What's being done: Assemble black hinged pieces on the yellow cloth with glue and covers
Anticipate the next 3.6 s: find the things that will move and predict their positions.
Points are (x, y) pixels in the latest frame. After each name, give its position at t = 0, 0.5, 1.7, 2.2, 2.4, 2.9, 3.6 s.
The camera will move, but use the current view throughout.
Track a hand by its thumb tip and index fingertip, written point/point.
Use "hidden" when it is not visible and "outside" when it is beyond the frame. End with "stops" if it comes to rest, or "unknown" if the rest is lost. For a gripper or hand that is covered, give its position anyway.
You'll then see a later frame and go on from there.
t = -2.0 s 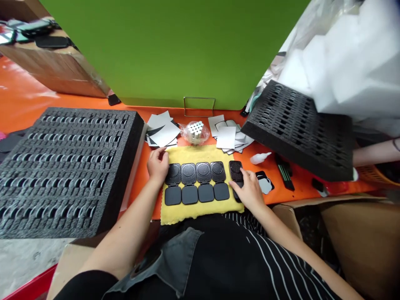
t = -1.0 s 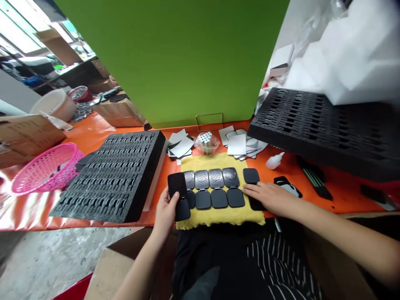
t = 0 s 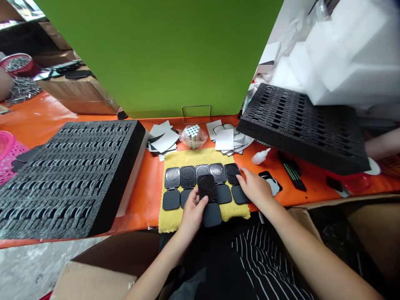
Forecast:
black hinged compact case: (209, 201) (259, 185) (251, 181) stops
small white glue bottle: (260, 157) (260, 157) (262, 155) (273, 169) (271, 174) (276, 170) (274, 166)
white square sheet: (224, 140) (224, 140) (224, 140) (224, 140) (224, 140) (224, 138) (221, 185)
left hand: (209, 196)/(206, 187) (247, 200)/(246, 181) (252, 203)/(249, 179) (249, 197)/(251, 188) (252, 199)/(255, 189) (236, 160)/(237, 153) (220, 176)/(219, 168)
right hand: (240, 176)/(240, 171) (263, 175)/(257, 171) (272, 157)/(262, 155) (272, 167)/(268, 166) (275, 170)/(272, 170) (278, 164)/(276, 166) (279, 161)/(272, 161)

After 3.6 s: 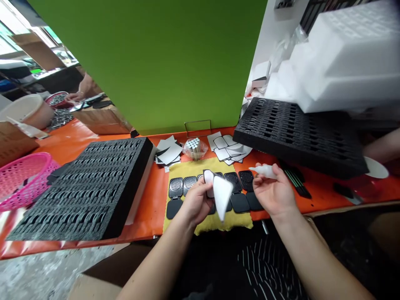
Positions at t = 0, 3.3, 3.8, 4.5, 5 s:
small white glue bottle: (265, 172) (291, 201) (292, 202) (283, 189) (284, 191)
white square sheet: (221, 193) hidden hidden (216, 168) (224, 155)
right hand: (270, 167)/(265, 167) (313, 202)/(284, 200) (309, 199)/(286, 202) (289, 185)/(284, 185) (288, 187)/(283, 186)

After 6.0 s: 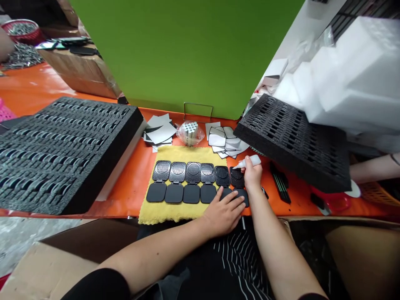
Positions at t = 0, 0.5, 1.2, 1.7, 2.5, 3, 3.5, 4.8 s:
small white glue bottle: (249, 162) (246, 161) (246, 161) (246, 160) (246, 160) (246, 161) (245, 160) (258, 170)
left hand: (241, 216)/(247, 206) (245, 218)/(246, 199) (244, 208)/(242, 189) stops
right hand: (248, 157)/(242, 161) (244, 157)/(240, 161) (245, 157)/(241, 160) (245, 157)/(241, 160) (245, 157)/(240, 161) (244, 157)/(239, 161) (243, 157)/(239, 160) (254, 166)/(252, 169)

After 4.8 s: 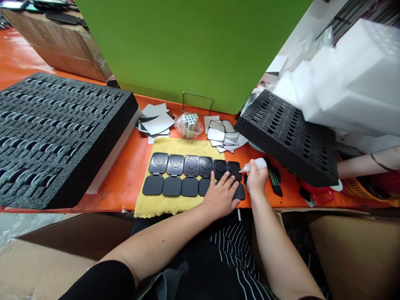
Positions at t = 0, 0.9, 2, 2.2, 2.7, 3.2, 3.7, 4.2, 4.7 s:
small white glue bottle: (256, 165) (240, 163) (229, 152) (232, 152) (222, 157) (218, 149) (212, 147) (206, 155) (199, 147)
left hand: (242, 200)/(240, 183) (229, 200)/(226, 181) (229, 200)/(226, 181) (230, 201)/(226, 181) (215, 196)/(211, 178) (212, 195)/(210, 178) (212, 195)/(210, 178) (204, 194)/(200, 178) (203, 194)/(200, 178)
right hand: (253, 161)/(249, 164) (237, 159)/(233, 163) (226, 149)/(225, 150) (229, 149)/(226, 151) (219, 155)/(216, 159) (216, 145)/(214, 148) (209, 144)/(208, 148) (202, 152)/(201, 157) (196, 143)/(196, 147)

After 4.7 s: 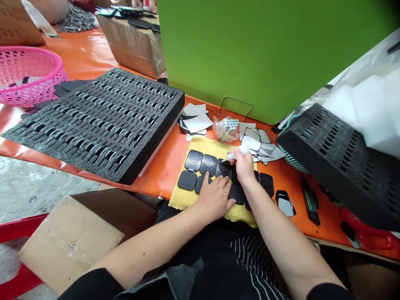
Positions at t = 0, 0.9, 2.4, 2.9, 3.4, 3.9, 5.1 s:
small white glue bottle: (238, 152) (227, 155) (208, 142) (210, 139) (274, 168) (280, 164) (283, 165)
left hand: (237, 200)/(234, 183) (218, 190)/(216, 178) (199, 178)/(200, 173) (197, 177)/(199, 172) (190, 173)/(190, 161) (191, 173)/(191, 159) (193, 176)/(196, 166)
right hand: (237, 148)/(233, 151) (223, 153)/(222, 156) (204, 138)/(203, 141) (207, 135)/(205, 138) (275, 164)/(273, 164) (282, 163)/(277, 162) (318, 132)/(316, 133)

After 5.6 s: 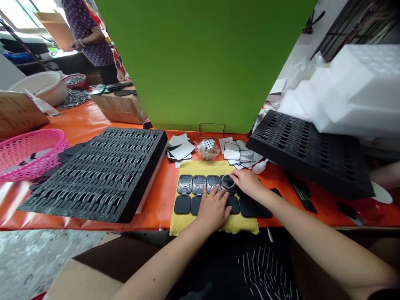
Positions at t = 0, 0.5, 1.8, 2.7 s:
left hand: (232, 207)/(231, 194) (235, 204)/(229, 193) (216, 204)/(217, 195) (217, 195)/(217, 191)
right hand: (231, 176)/(231, 178) (234, 175)/(232, 176) (215, 174)/(215, 176) (272, 135)/(269, 135)

